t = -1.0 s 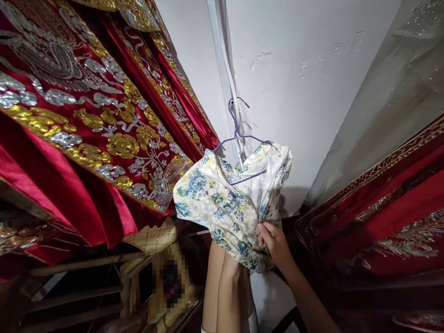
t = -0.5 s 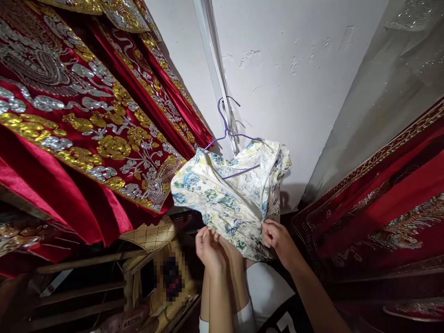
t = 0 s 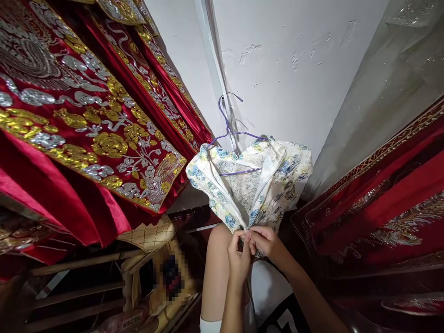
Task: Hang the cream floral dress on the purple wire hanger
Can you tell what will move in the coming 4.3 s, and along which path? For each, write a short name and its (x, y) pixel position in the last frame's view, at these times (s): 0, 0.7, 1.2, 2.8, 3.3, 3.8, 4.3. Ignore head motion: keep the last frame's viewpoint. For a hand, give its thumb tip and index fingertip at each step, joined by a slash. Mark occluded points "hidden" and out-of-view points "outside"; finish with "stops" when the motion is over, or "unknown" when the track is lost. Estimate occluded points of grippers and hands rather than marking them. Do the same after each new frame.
cream floral dress: (248, 185) (248, 189) (233, 190) (268, 228) (243, 211) (253, 213) (256, 210)
purple wire hanger: (233, 146) (233, 146) (233, 146) (233, 146) (233, 146) (233, 146) (253, 145)
left hand: (249, 235)/(251, 242) (239, 195)/(236, 188) (183, 165)/(185, 170) unknown
right hand: (245, 232)/(247, 245) (241, 164)/(239, 174) (244, 193)/(248, 203) (264, 207)/(266, 210) (262, 166)/(255, 164) (273, 181)/(263, 177) (280, 177)/(276, 176)

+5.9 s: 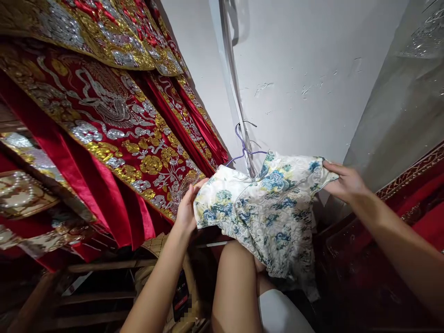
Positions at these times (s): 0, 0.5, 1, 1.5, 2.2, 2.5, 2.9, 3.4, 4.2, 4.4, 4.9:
cream floral dress: (267, 211) (243, 270) (255, 221) (249, 209) (249, 210) (244, 211) (253, 199) (253, 198) (252, 205) (253, 209) (267, 209)
purple wire hanger: (247, 157) hidden (262, 172) (245, 166) stops
right hand: (321, 155)/(314, 161) (270, 261)/(249, 222) (293, 197)/(295, 164) (265, 223)/(265, 201) (263, 244)/(265, 264) (266, 243)/(272, 265) (264, 247)/(269, 267) (262, 250)/(262, 265) (259, 179)/(264, 191) (255, 155)/(256, 166) (253, 179)/(253, 195)

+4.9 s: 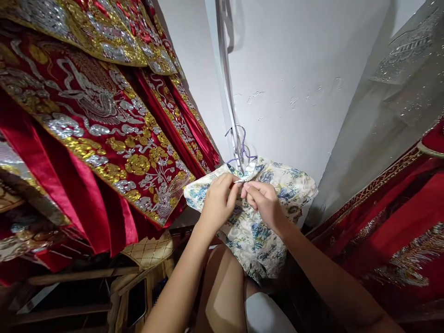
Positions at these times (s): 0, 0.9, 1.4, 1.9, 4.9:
cream floral dress: (255, 213) (250, 237) (254, 261) (270, 300) (257, 208)
left hand: (240, 183)/(243, 188) (205, 241)/(208, 239) (295, 318)/(308, 317) (239, 311)/(253, 296) (240, 205)/(229, 180)
right hand: (243, 183)/(243, 199) (254, 271)/(263, 292) unknown

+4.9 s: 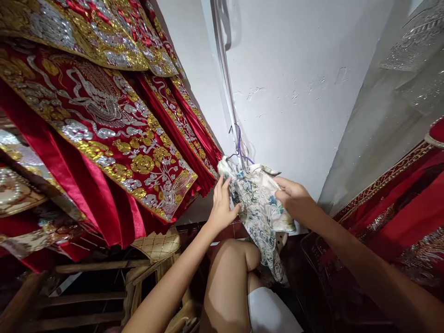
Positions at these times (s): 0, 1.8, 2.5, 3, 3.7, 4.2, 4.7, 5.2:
cream floral dress: (258, 205) (243, 214) (254, 201) (252, 203) (235, 204) (256, 221) (265, 245) (281, 292)
purple wire hanger: (240, 157) (231, 167) stops
left hand: (242, 202)/(230, 178) (239, 243)/(237, 231) (251, 247)/(254, 246) (263, 234)/(266, 235) (171, 185)/(176, 190) (210, 235)/(214, 236) (293, 273)/(304, 284) (264, 258)/(269, 263)

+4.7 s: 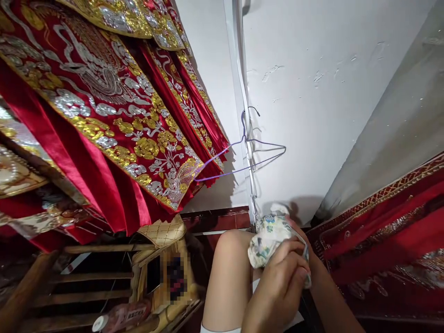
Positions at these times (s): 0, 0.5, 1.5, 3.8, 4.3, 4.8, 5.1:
cream floral dress: (275, 239) (294, 288) (256, 224) (270, 198) (218, 265) (253, 203) (245, 204)
purple wire hanger: (244, 153) (244, 153) (244, 153) (249, 142) (187, 210) (264, 151) (256, 149)
left hand: (307, 269)/(318, 281) (275, 253)/(279, 257) (226, 236)/(223, 243) (215, 164)/(215, 163) (193, 162)/(215, 179) (212, 192)/(238, 196) (236, 222)/(235, 212)
right hand: (288, 234)/(284, 240) (291, 304)/(290, 292) (272, 180)/(264, 172) unknown

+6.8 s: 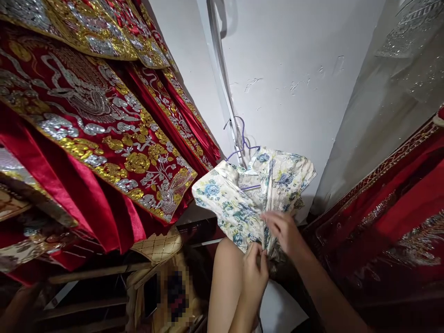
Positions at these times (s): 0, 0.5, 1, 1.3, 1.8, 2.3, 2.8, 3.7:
cream floral dress: (253, 196) (258, 202) (254, 197) (253, 194) (255, 249) (279, 255) (269, 264) (242, 233)
left hand: (264, 250)/(265, 261) (243, 206)/(247, 197) (192, 168)/(196, 171) (197, 209)/(198, 205) (221, 240)/(225, 246) (285, 256)/(292, 246) (244, 241)/(245, 258) (225, 235)/(213, 242)
right hand: (261, 210)/(264, 223) (249, 177)/(248, 186) (254, 191)/(261, 199) (266, 218)/(273, 229) (271, 263)/(276, 274) unknown

